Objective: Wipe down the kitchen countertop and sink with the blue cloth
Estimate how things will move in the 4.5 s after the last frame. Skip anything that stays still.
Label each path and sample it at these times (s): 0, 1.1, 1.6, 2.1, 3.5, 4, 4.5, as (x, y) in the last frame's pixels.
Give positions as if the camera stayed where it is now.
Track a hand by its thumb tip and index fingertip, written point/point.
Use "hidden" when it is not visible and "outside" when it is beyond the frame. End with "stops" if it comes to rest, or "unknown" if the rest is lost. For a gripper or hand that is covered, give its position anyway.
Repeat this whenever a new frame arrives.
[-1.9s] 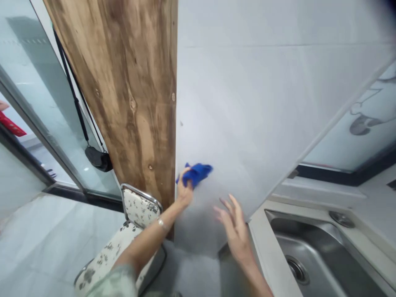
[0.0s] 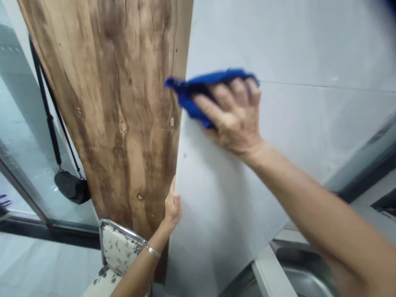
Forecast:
blue cleaning cloth: (209, 92) (187, 195) (237, 249) (251, 188) (281, 203) (321, 107) hidden
left hand: (177, 194)/(174, 177) (164, 186)/(174, 176) (184, 171)/(173, 156) (184, 173)/(174, 158) (182, 170)/(172, 156) (177, 171)/(168, 159) (179, 175)/(172, 163)
right hand: (207, 118)/(206, 117) (184, 209)/(177, 204) (239, 260)/(227, 261) (233, 203)/(235, 187) (278, 213)/(269, 209) unknown

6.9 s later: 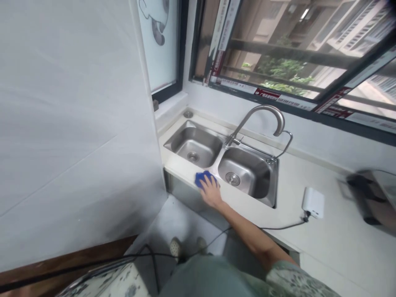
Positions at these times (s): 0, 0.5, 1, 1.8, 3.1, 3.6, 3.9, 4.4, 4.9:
blue cleaning cloth: (205, 179) (162, 151) (204, 169) (250, 191) outside outside outside outside (394, 237)
right hand: (200, 188)/(198, 179) (160, 159)/(157, 153) (201, 179)/(199, 170) (250, 197)/(247, 188) outside outside outside outside (383, 221)/outside

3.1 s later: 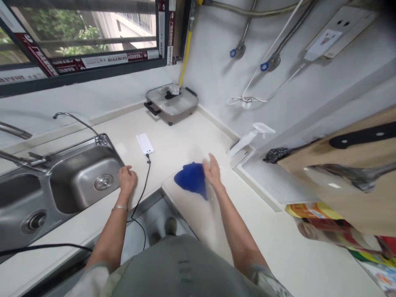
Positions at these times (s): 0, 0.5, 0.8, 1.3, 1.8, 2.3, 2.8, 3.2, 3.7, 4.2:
blue cleaning cloth: (192, 179) (215, 208) (209, 178) (209, 134) (181, 131) (186, 169) (167, 140) (146, 122) (160, 133) (197, 173)
left hand: (131, 171)/(132, 166) (136, 157)/(126, 156) (137, 158)/(126, 156) (136, 160)/(126, 157) (135, 161)/(126, 157) (135, 161)/(127, 158) (134, 163)/(127, 159) (135, 167)/(127, 161) (135, 163)/(127, 158) (137, 161)/(127, 148)
right hand: (201, 161)/(205, 153) (208, 208)/(209, 194) (204, 175)/(206, 166) (205, 128)/(210, 126) (173, 128)/(177, 123) (181, 170)/(183, 159) (165, 139)/(161, 135) (143, 121)/(142, 116) (157, 134)/(155, 128) (193, 174)/(194, 164)

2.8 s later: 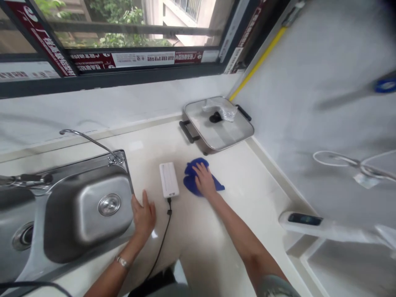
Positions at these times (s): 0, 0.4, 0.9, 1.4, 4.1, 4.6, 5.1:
blue cleaning cloth: (199, 177) (176, 139) (192, 163) (235, 247) outside outside outside
left hand: (151, 202)/(144, 192) (150, 206)/(143, 194) (152, 202)/(144, 190) (156, 207)/(147, 187) outside outside outside
right hand: (197, 176)/(193, 167) (173, 138)/(172, 131) (187, 163)/(186, 154) (228, 246)/(233, 230) unknown

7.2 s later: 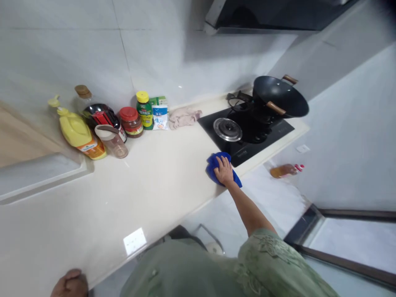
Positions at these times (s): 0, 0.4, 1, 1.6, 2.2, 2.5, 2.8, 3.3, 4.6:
blue cleaning cloth: (222, 168) (203, 196) (104, 251) (142, 200) (31, 244) outside outside outside (111, 255)
right hand: (216, 169)/(217, 158) (200, 199)/(205, 187) (96, 266)/(85, 247) (131, 203)/(135, 187) (24, 259)/(10, 243) outside outside outside (116, 262)/(98, 259)

